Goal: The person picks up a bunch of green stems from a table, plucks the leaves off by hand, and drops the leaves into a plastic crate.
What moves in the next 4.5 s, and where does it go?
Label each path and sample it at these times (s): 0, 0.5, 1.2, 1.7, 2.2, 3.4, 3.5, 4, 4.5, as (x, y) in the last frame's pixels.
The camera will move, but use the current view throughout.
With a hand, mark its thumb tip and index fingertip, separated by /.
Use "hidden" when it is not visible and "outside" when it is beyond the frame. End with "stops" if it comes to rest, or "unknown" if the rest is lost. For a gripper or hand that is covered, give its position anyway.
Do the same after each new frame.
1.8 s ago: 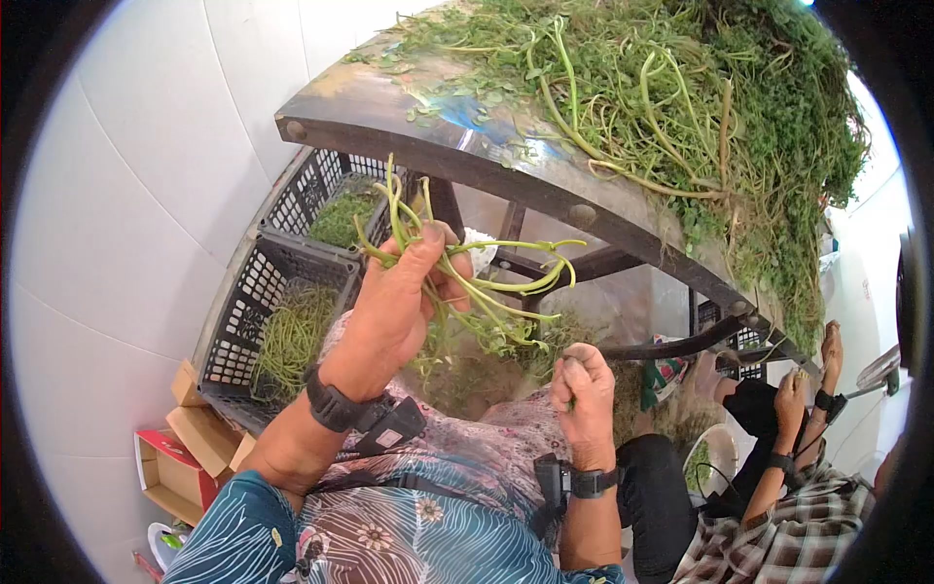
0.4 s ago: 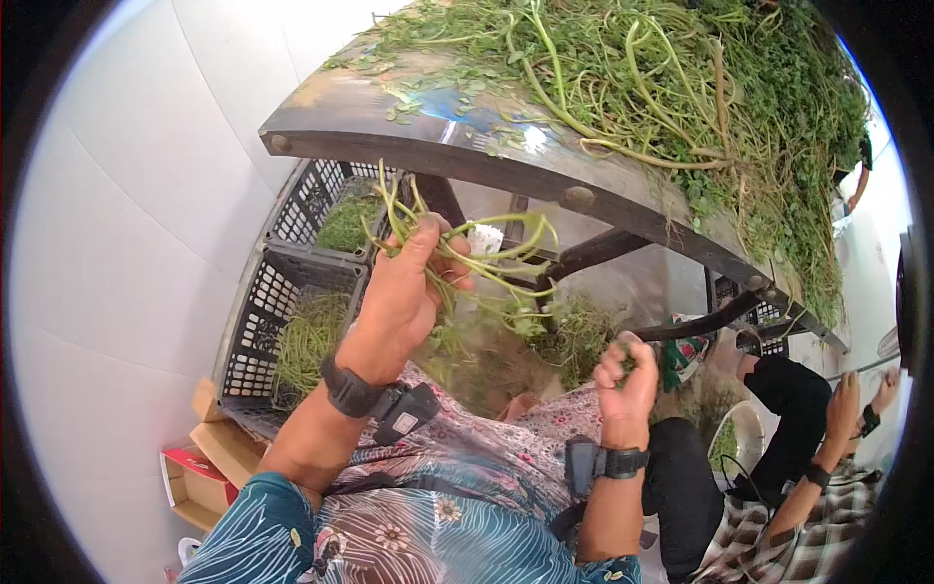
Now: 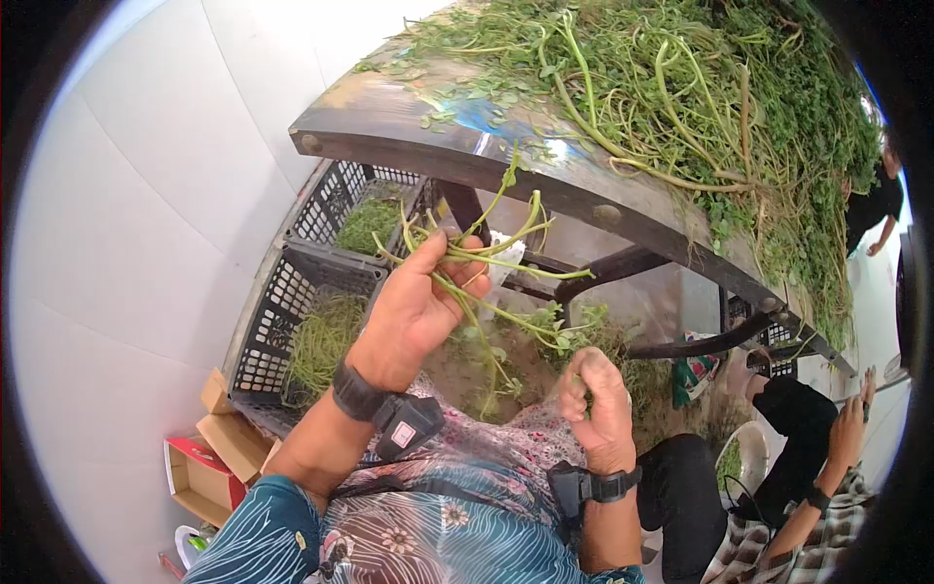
bunch of green stems: (470, 270) (497, 282) (507, 293) (498, 265) (526, 303) (452, 276) (383, 244) (404, 256) (523, 286)
handful of plucked leaves: (587, 397) (589, 387) (601, 395) (609, 401) hidden (608, 395) (609, 394) (594, 393) (568, 366)
left hand: (433, 233)/(459, 237) (456, 246)/(486, 253) (479, 255)/(502, 265) (516, 257)/(520, 266) (550, 314)/(551, 316) (441, 233)/(448, 238) (365, 196)/(372, 208) (369, 216)/(389, 227) (499, 251)/(521, 256)
right hand: (591, 363)/(578, 362) (588, 351)/(583, 343) (547, 359)/(542, 352) (609, 367)/(597, 365) (560, 350)/(555, 338) (611, 362)/(598, 349) (612, 359)/(600, 348) (591, 356)/(577, 342) (549, 358)/(563, 336)

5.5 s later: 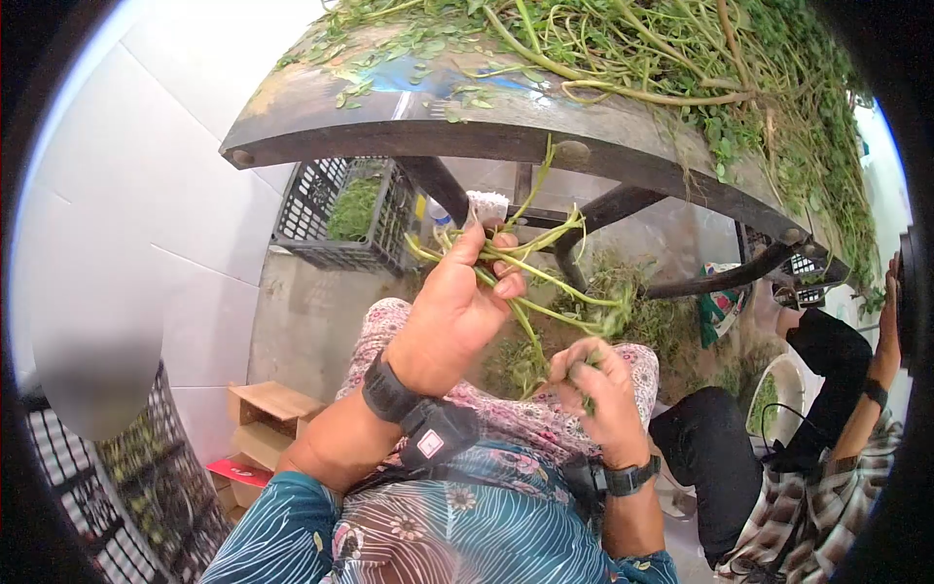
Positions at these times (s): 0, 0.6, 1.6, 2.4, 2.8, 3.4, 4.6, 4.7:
bunch of green stems: (508, 266) (522, 284) (461, 244) (464, 251) (475, 258) (448, 238) stops
handful of plucked leaves: (587, 397) hidden (554, 370) (565, 363) (570, 359) (552, 345) (537, 352) (538, 352)
left hand: (470, 223)/(492, 227) (498, 238)/(518, 247) (412, 208)/(431, 206) (418, 212)/(439, 212) (432, 219)/(453, 222) (402, 199)/(418, 202) (396, 195)/(414, 197) (396, 194)/(412, 197)
right hand: (571, 370)/(561, 359) (535, 340)/(529, 331) (544, 336)/(539, 314) (527, 353)/(521, 344) (566, 337)/(557, 333) (527, 341)/(530, 319) (515, 351)/(517, 340) (518, 353)/(518, 341)

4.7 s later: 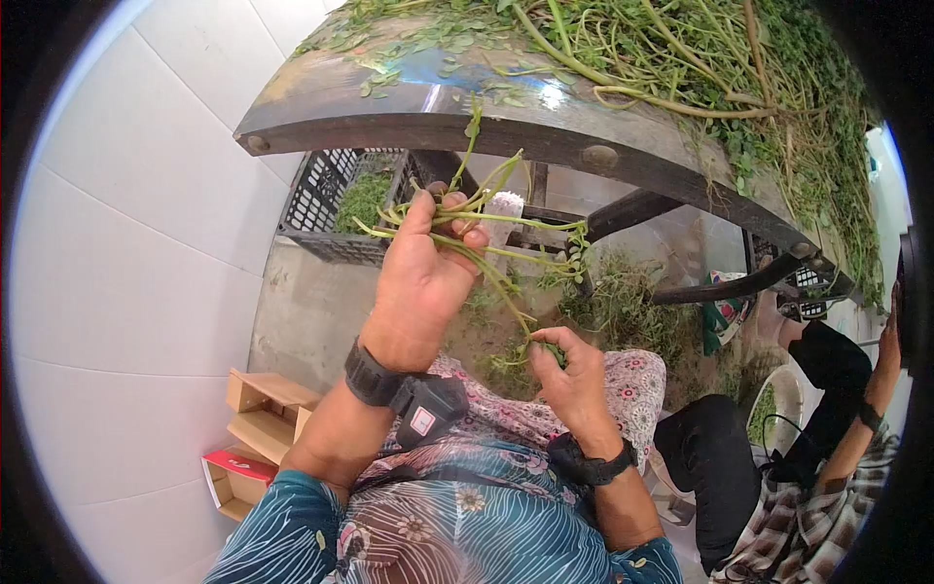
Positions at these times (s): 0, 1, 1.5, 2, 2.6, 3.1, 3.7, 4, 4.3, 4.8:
bunch of green stems: (467, 234) (469, 225) (470, 228) (469, 236) (431, 222) (444, 213) (456, 227) (464, 232) (474, 245) (480, 237)
handful of plucked leaves: (555, 353) (558, 346) (570, 345) (553, 366) (566, 360) (618, 364) (582, 316) (578, 319) (586, 332) (611, 362)
left hand: (421, 189)/(438, 192) (415, 176)/(436, 181) (425, 178)/(446, 180) (419, 188)/(442, 194) (381, 174)/(402, 184) (389, 169)/(406, 170) (398, 176)/(415, 185) (411, 181)/(426, 188) (427, 193)/(447, 198) (426, 184)/(444, 185)
right hand: (535, 354)/(535, 342) (536, 346)/(537, 333) (548, 338)/(541, 330) (535, 368)/(532, 354) (564, 361)/(557, 355) (629, 332)/(626, 320) (569, 314)/(574, 291) (560, 316)/(566, 295) (575, 326)/(578, 311) (599, 316)/(589, 297)

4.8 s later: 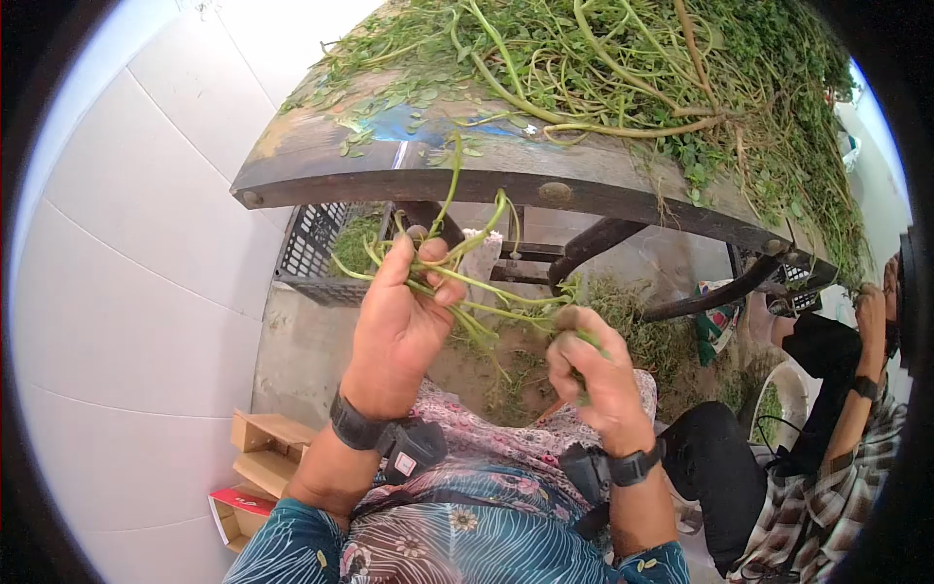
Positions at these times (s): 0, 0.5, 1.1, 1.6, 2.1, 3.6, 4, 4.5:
handful of plucked leaves: (579, 380) (577, 357) (600, 359) (585, 376) (590, 377) (622, 360) (545, 375) (578, 371)
left hand: (399, 234)/(415, 233) (399, 238)/(417, 238) (409, 239)/(427, 239) (408, 238)/(430, 256) (413, 243)/(430, 256) (407, 237)/(422, 237) (404, 239)/(423, 244) (395, 241)/(410, 246)
right hand: (563, 338)/(554, 322) (569, 314)/(561, 314) (599, 317)/(592, 305) (579, 333)/(567, 309) (588, 329)/(584, 330) (623, 315)/(614, 308) (535, 371)/(530, 350) (569, 366)/(565, 353)

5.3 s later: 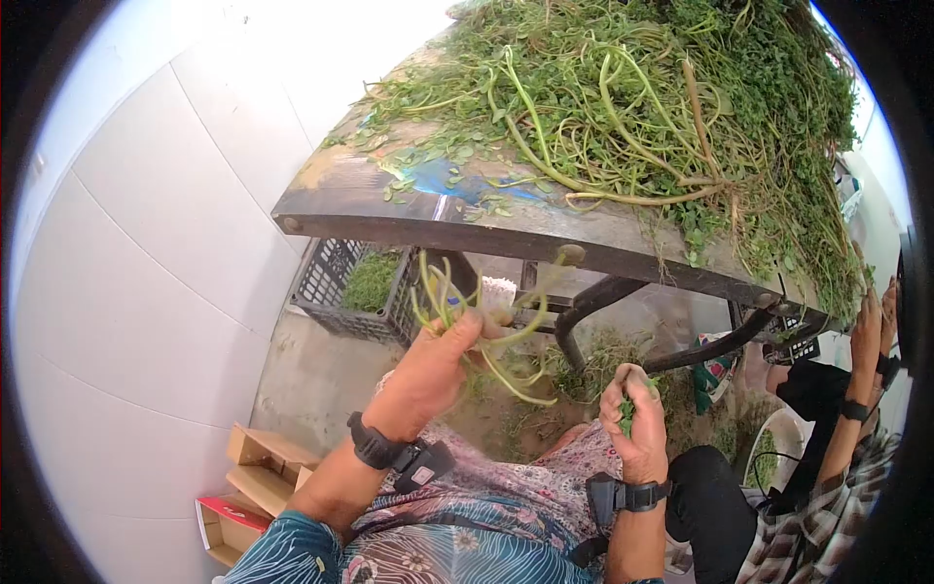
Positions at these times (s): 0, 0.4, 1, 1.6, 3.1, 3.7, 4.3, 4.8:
bunch of green stems: (470, 328) (512, 367) (527, 373) (454, 396) (391, 364) (476, 381) (484, 383) (506, 398)
handful of plucked leaves: (626, 413) (608, 375) (564, 388) (581, 386) hidden hidden hidden hidden
left hand: (474, 313)/(491, 318) (532, 379)/(528, 398) (540, 396)/(552, 387) (438, 348)/(439, 358) (399, 359)/(401, 363) (486, 381)/(502, 378) (502, 377)/(516, 378) (526, 399)/(537, 397)
right hand: (632, 376)/(625, 378) (584, 363)/(577, 361) (542, 385)/(540, 373) (588, 356)/(581, 359) (413, 285)/(402, 285) (486, 324)/(472, 320) (537, 313)/(529, 298) (529, 353)/(516, 346)

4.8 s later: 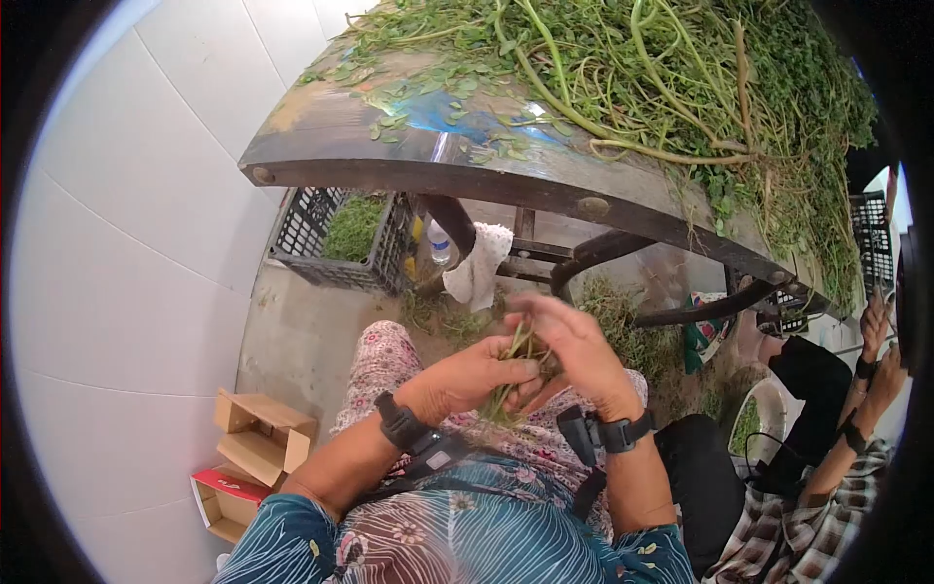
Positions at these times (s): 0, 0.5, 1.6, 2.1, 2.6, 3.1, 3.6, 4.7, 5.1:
bunch of green stems: (514, 368) (517, 360) (536, 349) (585, 362) (630, 347) (593, 351) (571, 335) (537, 325) (497, 327)
left hand: (536, 369)/(548, 367) (548, 365)/(553, 348) (545, 353)/(554, 339) (537, 392)/(537, 399) (474, 328)/(473, 312) (466, 255)/(438, 197) (578, 366)/(583, 342) (538, 317)/(553, 324) (499, 300)/(515, 305)
right hand: (541, 319)/(525, 309) (543, 341)/(542, 326) (562, 342)/(559, 319) (662, 303)/(652, 303) (719, 309)/(710, 309) (671, 298)/(647, 302) (572, 309)/(564, 298) (561, 350)/(555, 348) (646, 329)/(636, 334)

